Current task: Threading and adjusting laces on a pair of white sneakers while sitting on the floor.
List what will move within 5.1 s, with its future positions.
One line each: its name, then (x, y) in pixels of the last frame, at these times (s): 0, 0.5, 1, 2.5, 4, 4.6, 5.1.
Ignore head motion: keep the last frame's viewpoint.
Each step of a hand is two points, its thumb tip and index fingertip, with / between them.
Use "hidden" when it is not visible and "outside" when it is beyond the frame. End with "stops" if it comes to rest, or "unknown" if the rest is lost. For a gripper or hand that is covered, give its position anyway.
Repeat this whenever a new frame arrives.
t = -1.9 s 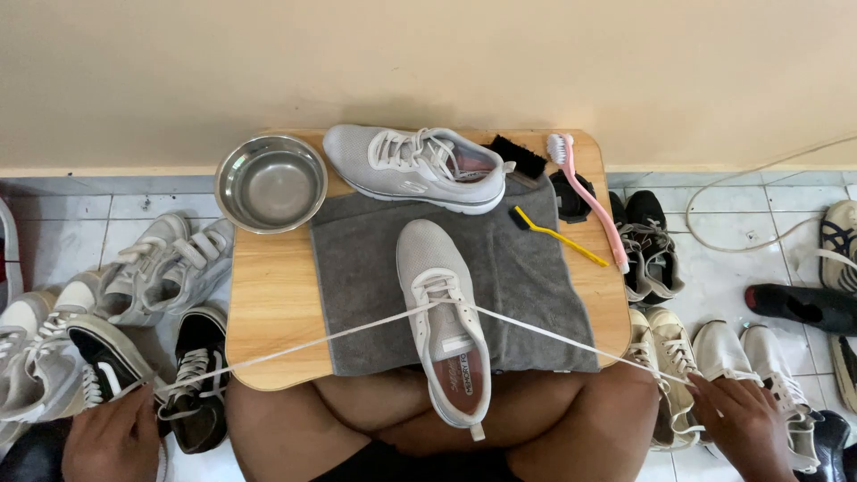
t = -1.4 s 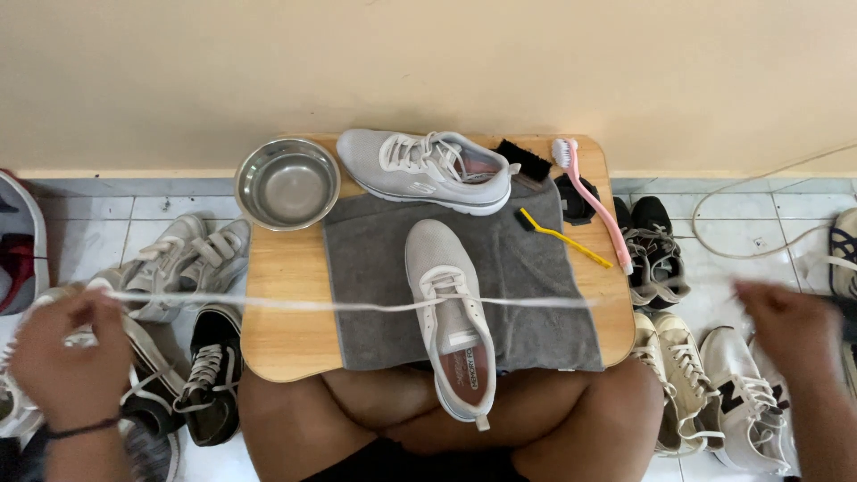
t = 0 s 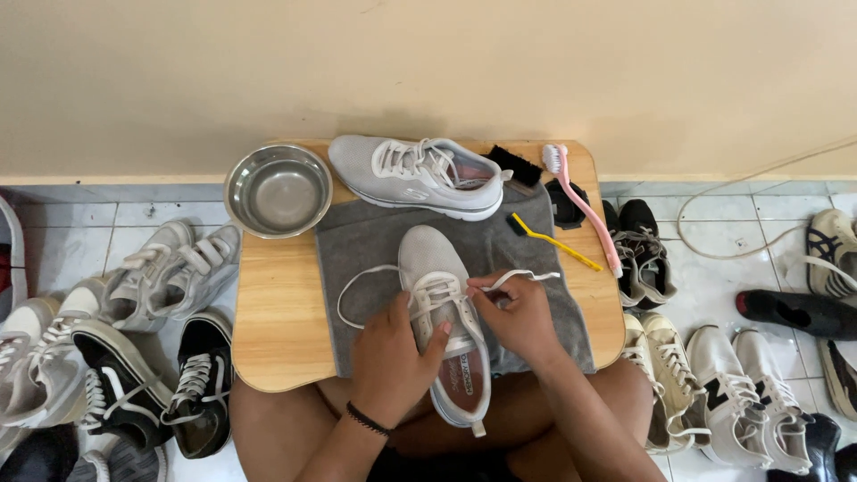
left hand: (443, 327)/(406, 296) (451, 327)/(440, 314) (454, 318)/(453, 298) unknown
right hand: (474, 297)/(469, 289) (464, 304)/(459, 294) (466, 303)/(458, 296) (465, 320)/(474, 319) (463, 299)/(458, 292) (458, 296)/(464, 300) (465, 335)/(462, 323)

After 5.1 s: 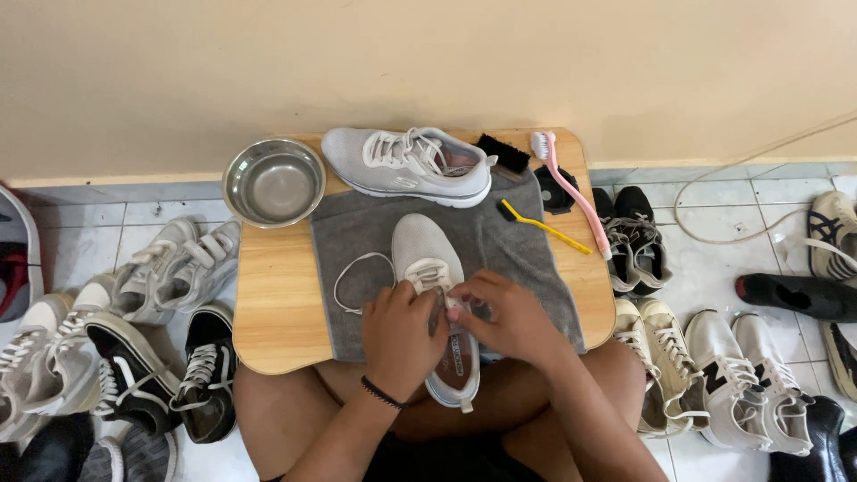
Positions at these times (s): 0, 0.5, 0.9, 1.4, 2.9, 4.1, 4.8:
light grey sneaker: (434, 305) (430, 313) (427, 322) (447, 314) stops
white shoelace: (428, 278) (425, 293) (429, 306) (459, 338) (434, 313) (433, 318) (433, 302)
left hand: (442, 310)/(434, 305) (442, 329)/(439, 330) (429, 313)/(422, 298) (437, 292)/(433, 300) (438, 282)/(444, 285) (440, 284)/(436, 285) (448, 273)/(432, 285)
right hand: (456, 312)/(453, 301) (461, 319)/(461, 306) (459, 320)/(455, 314) (471, 307)/(486, 299) (456, 302)/(463, 301) (454, 298)/(457, 292) (459, 290)/(459, 286)

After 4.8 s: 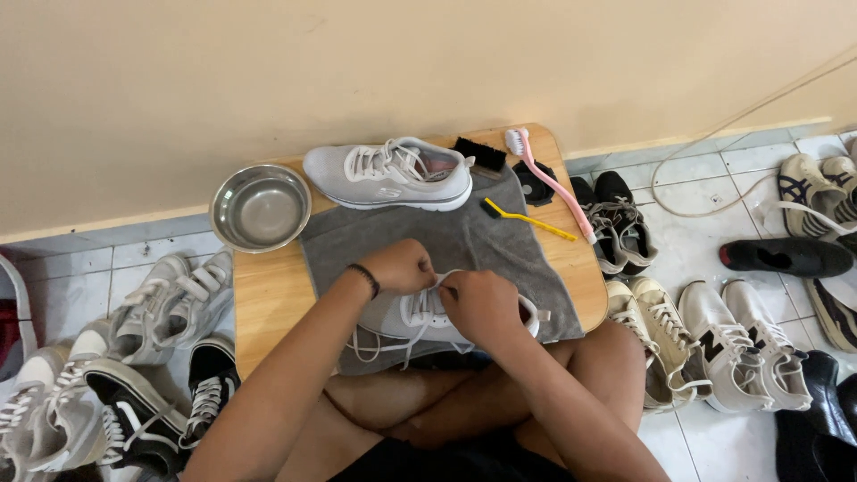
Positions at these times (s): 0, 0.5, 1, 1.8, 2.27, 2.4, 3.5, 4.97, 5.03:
light grey sneaker: (434, 311) (437, 309) (435, 311) (431, 309) (434, 311) (436, 313) (457, 310) stops
white shoelace: (423, 305) (420, 320) (421, 306) (420, 305) (419, 313) (417, 311) (445, 288) (423, 301) (423, 300)
left hand: (434, 275)/(420, 289) (433, 273)/(431, 274) (424, 272)/(434, 276) (413, 278)/(430, 278) (418, 268)/(430, 270) (414, 266)/(426, 269) (469, 373)/(428, 313) outside unknown
right hand: (447, 290)/(447, 286) (447, 292)/(452, 299) (441, 292)/(445, 291) (442, 304)/(453, 307) (454, 309)/(464, 328) (465, 318)/(478, 338) (625, 336)/(596, 321) (506, 316)/(508, 294) (494, 317)/(491, 300)

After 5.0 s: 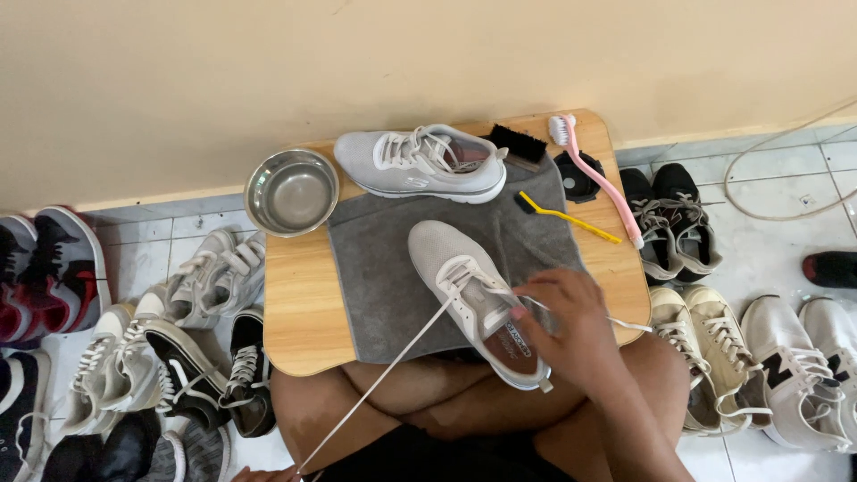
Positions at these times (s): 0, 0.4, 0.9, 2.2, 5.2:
light grey sneaker: (475, 303) (472, 298) (467, 295) (466, 298) (438, 286)
right hand: (516, 312)/(515, 294) (486, 308)/(472, 301) (474, 311)/(461, 294) (469, 308)/(456, 293) unknown

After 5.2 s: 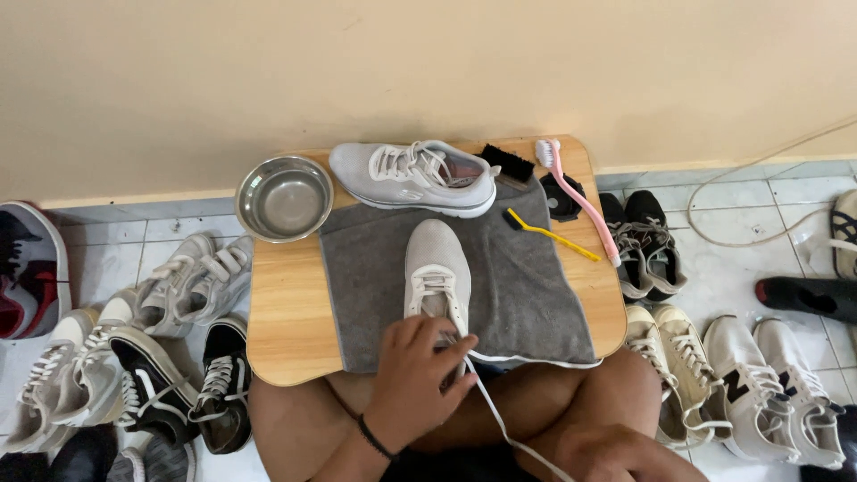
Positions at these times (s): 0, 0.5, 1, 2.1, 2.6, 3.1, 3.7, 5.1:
light grey sneaker: (437, 305) (438, 315) (443, 321) stops
white shoelace: hidden (458, 320) (467, 325) (436, 290) (444, 300) (461, 316) (440, 295) (432, 283)
left hand: (472, 375)/(472, 343) (475, 360)/(473, 342) (478, 363)/(475, 295) (322, 225)/(342, 207) (476, 190)/(489, 172) (490, 351)/(534, 301) (358, 254)/(380, 248) (441, 261)/(465, 255)

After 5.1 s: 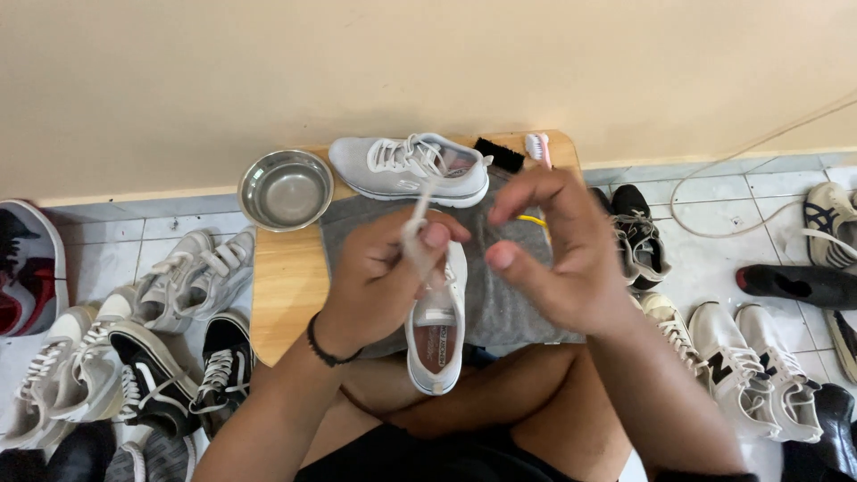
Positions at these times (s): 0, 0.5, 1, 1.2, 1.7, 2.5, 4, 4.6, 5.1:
light grey sneaker: (435, 301) (435, 301) (435, 301) (446, 302) (446, 294) (466, 281) (446, 317) (432, 309) (440, 311)
white shoelace: (428, 261) (419, 252) (453, 272) (450, 276) (459, 271) (472, 290) (457, 340) (441, 335) (447, 338)
left hand: (437, 240)/(459, 236) (408, 214)/(439, 192) (415, 291)/(335, 236) (458, 373)/(453, 336) (429, 315)/(443, 314) (434, 328)/(444, 297) (417, 368)/(434, 329) (404, 370)/(412, 327) (414, 375)/(425, 333)
right hand: (489, 259)/(497, 205) (438, 272)/(430, 268) (641, 161)/(616, 168) (654, 149)/(634, 146) (732, 192)/(698, 200) (681, 301)/(655, 318) (491, 370)/(491, 373) (485, 376)/(488, 381) (470, 377)/(473, 379)

